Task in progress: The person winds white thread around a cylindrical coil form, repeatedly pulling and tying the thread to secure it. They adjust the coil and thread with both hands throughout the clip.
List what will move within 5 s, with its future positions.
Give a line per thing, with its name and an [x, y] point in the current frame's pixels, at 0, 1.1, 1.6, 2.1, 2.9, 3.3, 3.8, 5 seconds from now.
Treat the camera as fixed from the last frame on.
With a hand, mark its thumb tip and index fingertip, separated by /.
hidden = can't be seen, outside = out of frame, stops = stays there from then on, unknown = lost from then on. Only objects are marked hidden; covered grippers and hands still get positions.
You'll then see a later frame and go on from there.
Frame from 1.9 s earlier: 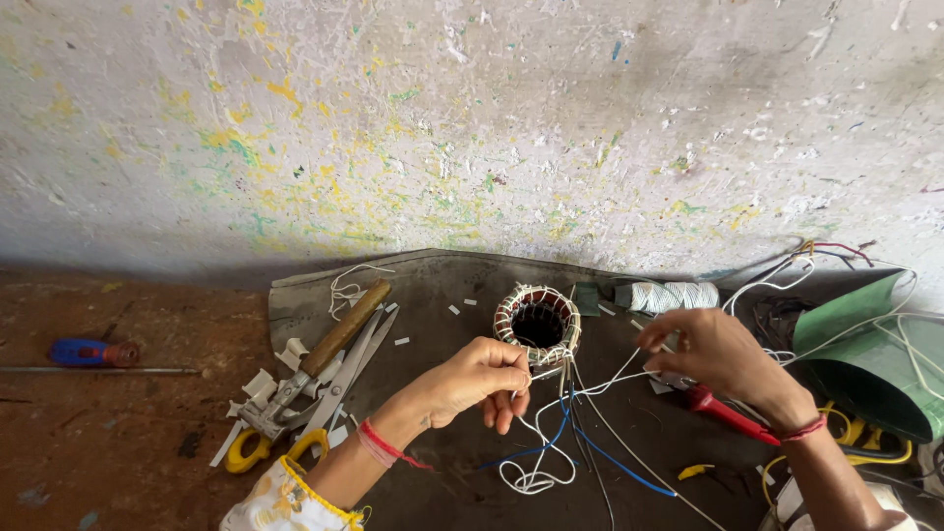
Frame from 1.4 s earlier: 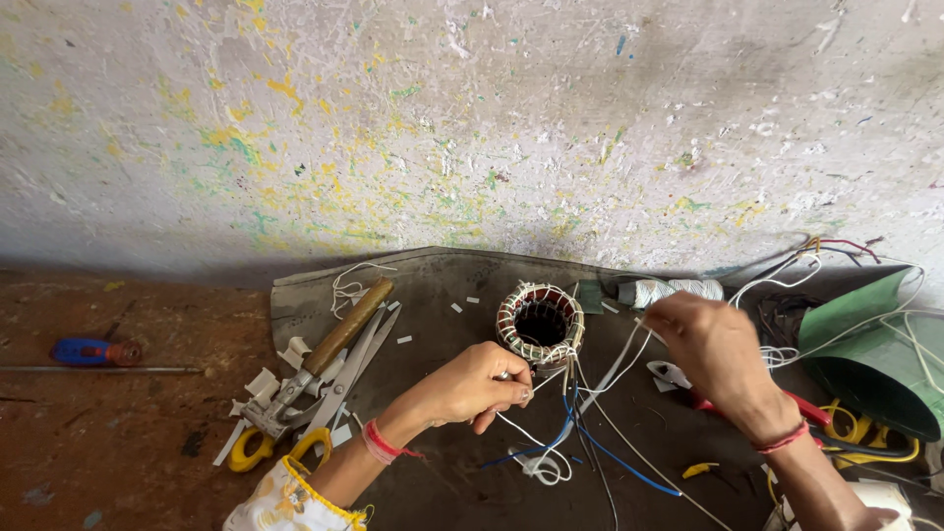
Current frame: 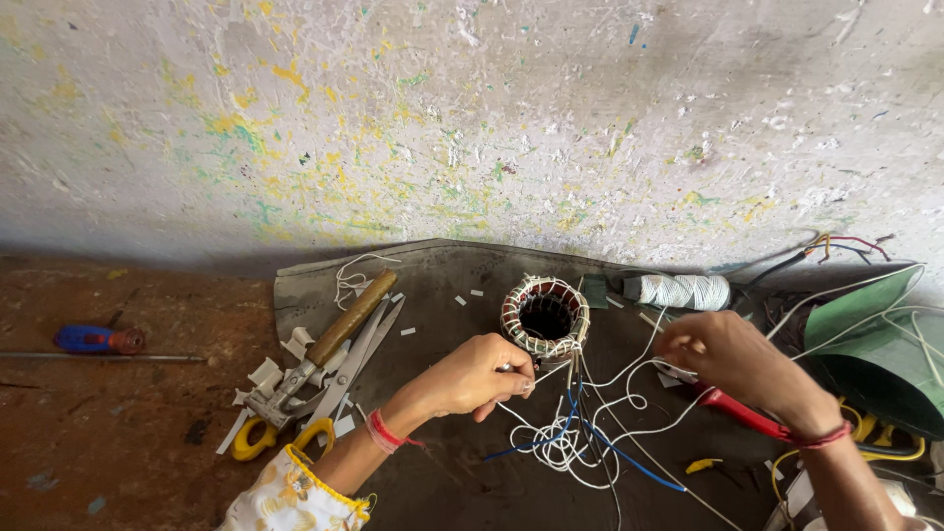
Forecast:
white thread: [578, 420] [569, 429] [571, 431] [571, 418] [573, 418] [569, 455] [588, 470] [592, 375]
left hand: [527, 385]/[521, 397] [523, 361]/[516, 364] [522, 332]/[524, 347] [574, 302]/[581, 315] [570, 306]/[578, 316] [568, 305]/[574, 314] stops
right hand: [658, 359]/[653, 352] [604, 364]/[593, 345] [594, 378]/[570, 361] [587, 362]/[575, 347] [593, 373]/[575, 362] [559, 430]/[528, 426] [529, 430]/[525, 424] [620, 396]/[614, 359]

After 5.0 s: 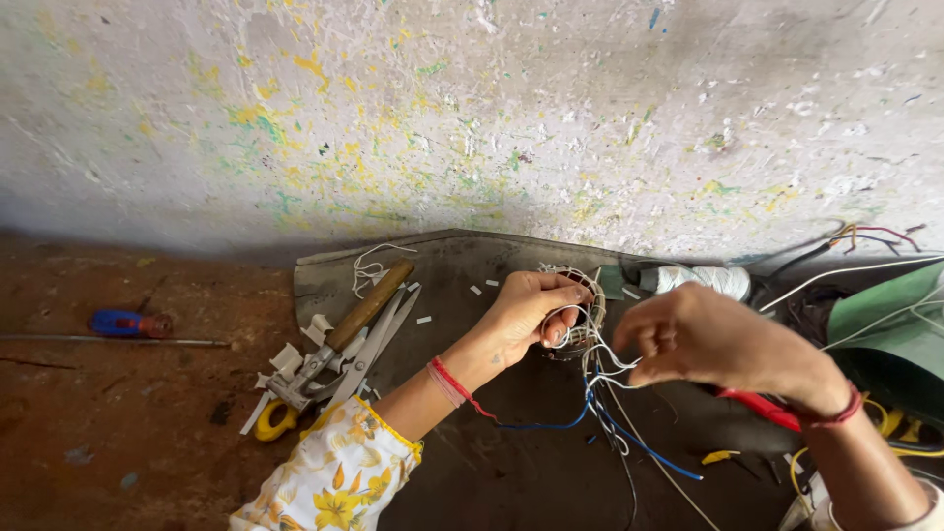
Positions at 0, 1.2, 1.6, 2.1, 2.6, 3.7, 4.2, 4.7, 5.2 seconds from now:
white thread: [608, 358] [642, 342] [603, 310] [626, 316] [642, 328] [602, 337] stops
left hand: [579, 290]/[587, 300] [584, 291]/[591, 304] [586, 286]/[594, 297] [587, 302]/[589, 299] [599, 327]/[592, 328] [590, 328]/[596, 325] [614, 336]/[582, 322] [608, 328]/[579, 329] [592, 322]/[578, 327]
right hand: [636, 378]/[631, 343] [651, 310]/[651, 267] [592, 316]/[594, 306] [633, 281]/[635, 294] [681, 306]/[690, 282] [606, 338]/[605, 334] [614, 329]/[616, 333] [612, 328]/[611, 332] [611, 335]/[614, 341]

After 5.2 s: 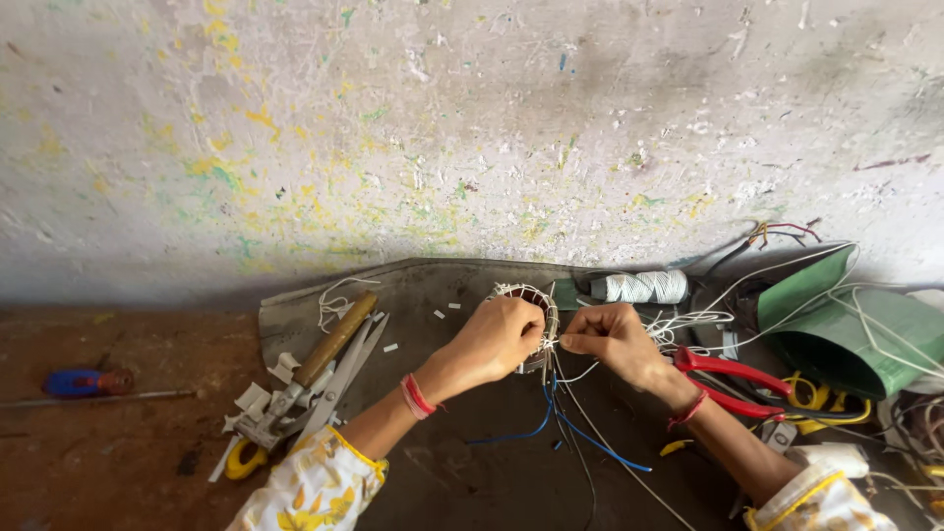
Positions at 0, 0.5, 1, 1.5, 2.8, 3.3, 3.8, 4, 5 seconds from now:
white thread: [558, 344] [552, 344] [556, 348] [549, 348] [541, 354] [541, 359] [537, 362] [581, 362] [588, 327]
left hand: [542, 330]/[532, 337] [539, 351]/[529, 338] [544, 353]/[533, 343] [546, 357]/[533, 323] [526, 364]/[505, 363] [536, 359]/[540, 366] [529, 358]/[535, 369] [524, 357]/[526, 376] [517, 363]/[514, 379]
right hand: [563, 341]/[567, 346] [558, 351]/[565, 363] [561, 346]/[568, 358] [556, 350]/[560, 362] [551, 354]/[557, 366] [547, 364]/[552, 383] [542, 385]/[538, 401] [591, 325]/[582, 311] [639, 296]/[637, 299]

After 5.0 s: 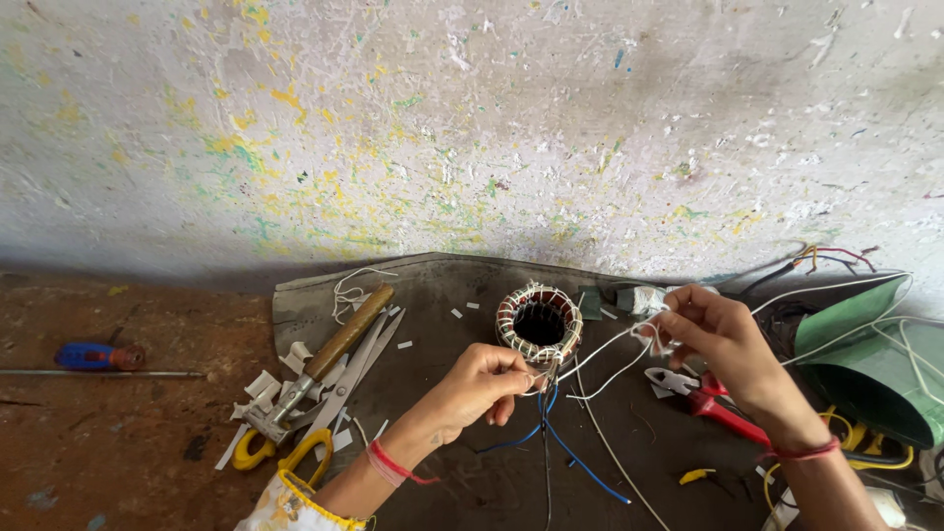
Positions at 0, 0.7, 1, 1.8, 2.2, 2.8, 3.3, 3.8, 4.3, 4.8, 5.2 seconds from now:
white thread: [608, 347] [559, 394] [537, 422] [532, 428] [528, 429] [536, 449] [537, 345] [595, 306] [576, 334] [576, 328] [563, 322]
left hand: [529, 379]/[524, 395] [520, 371]/[509, 386] [516, 369]/[506, 370] [517, 340]/[513, 342] [522, 328]/[524, 328] [545, 319]/[546, 311] [542, 322]/[540, 311] [558, 297]/[566, 300] [576, 302]/[582, 308] [584, 307]/[588, 289] [538, 281]/[537, 271]
right hand: [666, 318]/[664, 321] [581, 369]/[572, 368] [550, 418]/[554, 414] [548, 387]/[536, 367] [554, 392]/[536, 374] [508, 418]/[492, 420] [492, 429]/[487, 418] [651, 298]/[653, 292] [572, 359]/[569, 329] [568, 322]/[560, 342] [566, 326]/[562, 348]

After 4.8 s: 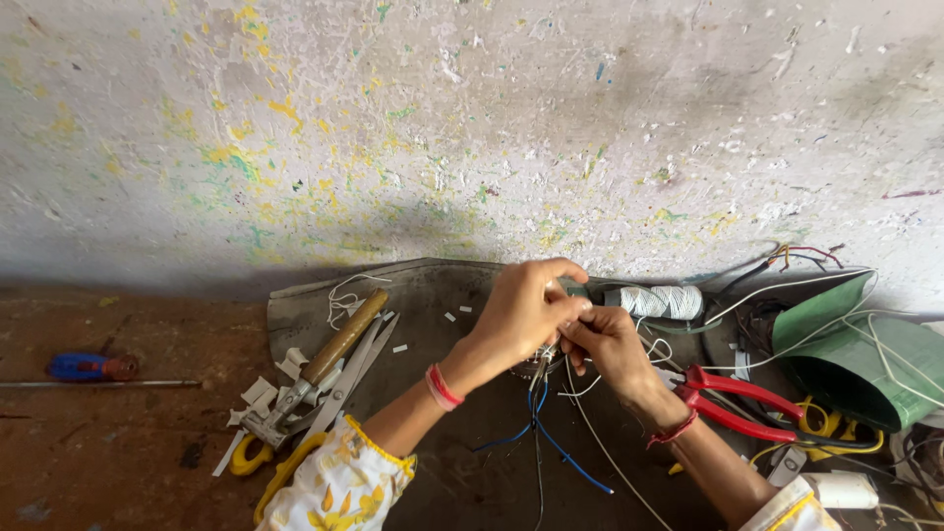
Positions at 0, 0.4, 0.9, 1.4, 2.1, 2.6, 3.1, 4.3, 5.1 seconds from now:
white thread: [569, 324] [556, 320] [560, 338] [561, 332] [566, 332] [567, 335] [559, 344] [566, 346] [559, 357]
left hand: [577, 304]/[580, 287] [533, 280]/[532, 270] [532, 354]/[532, 348] [536, 330]/[531, 338] [536, 327]/[524, 333] [534, 334]/[532, 326] [538, 335]/[531, 338] [566, 354]/[565, 355] [555, 342]/[555, 332]
right hand: [561, 320]/[554, 339] [559, 324]/[555, 345] [569, 321]/[565, 344] [570, 321]/[570, 336] [582, 312]/[575, 336] [595, 306]/[579, 325] [575, 333]/[569, 339] [568, 331]/[589, 355] [568, 357]/[617, 350]

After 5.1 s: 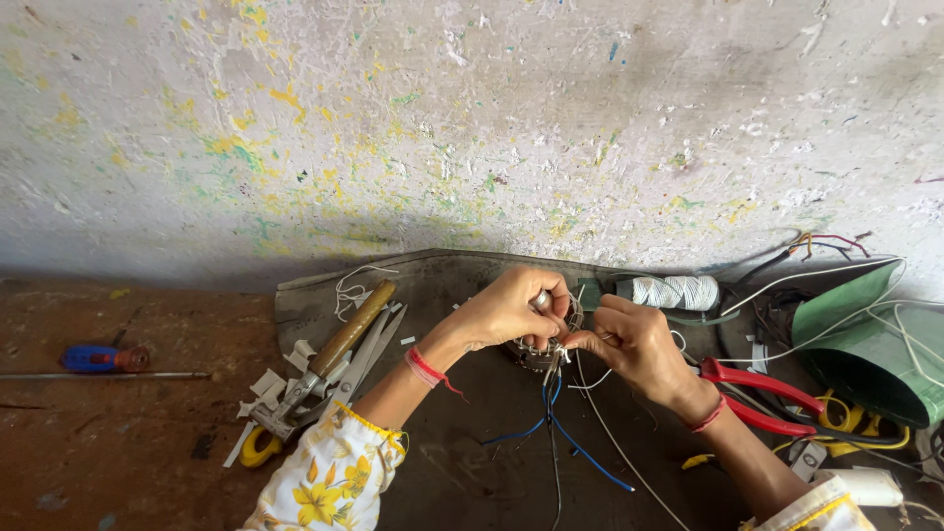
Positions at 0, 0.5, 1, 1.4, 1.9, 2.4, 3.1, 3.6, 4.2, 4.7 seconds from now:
left hand: [557, 331]/[558, 321] [555, 337]/[559, 321] [570, 336]/[559, 309] [543, 321]/[547, 316] [554, 336]/[552, 331] [547, 323]/[547, 319] [536, 331]/[534, 311] [519, 323]/[514, 329] [541, 311]/[536, 322] [560, 335]/[555, 333]
right hand: [571, 346]/[621, 339] [567, 347]/[610, 343] [570, 342]/[604, 342] [566, 343]/[612, 347] [566, 343]/[612, 349] [566, 342]/[613, 348] [566, 342]/[612, 348] [568, 340]/[607, 353] [608, 309]/[599, 342] [564, 327]/[572, 348]

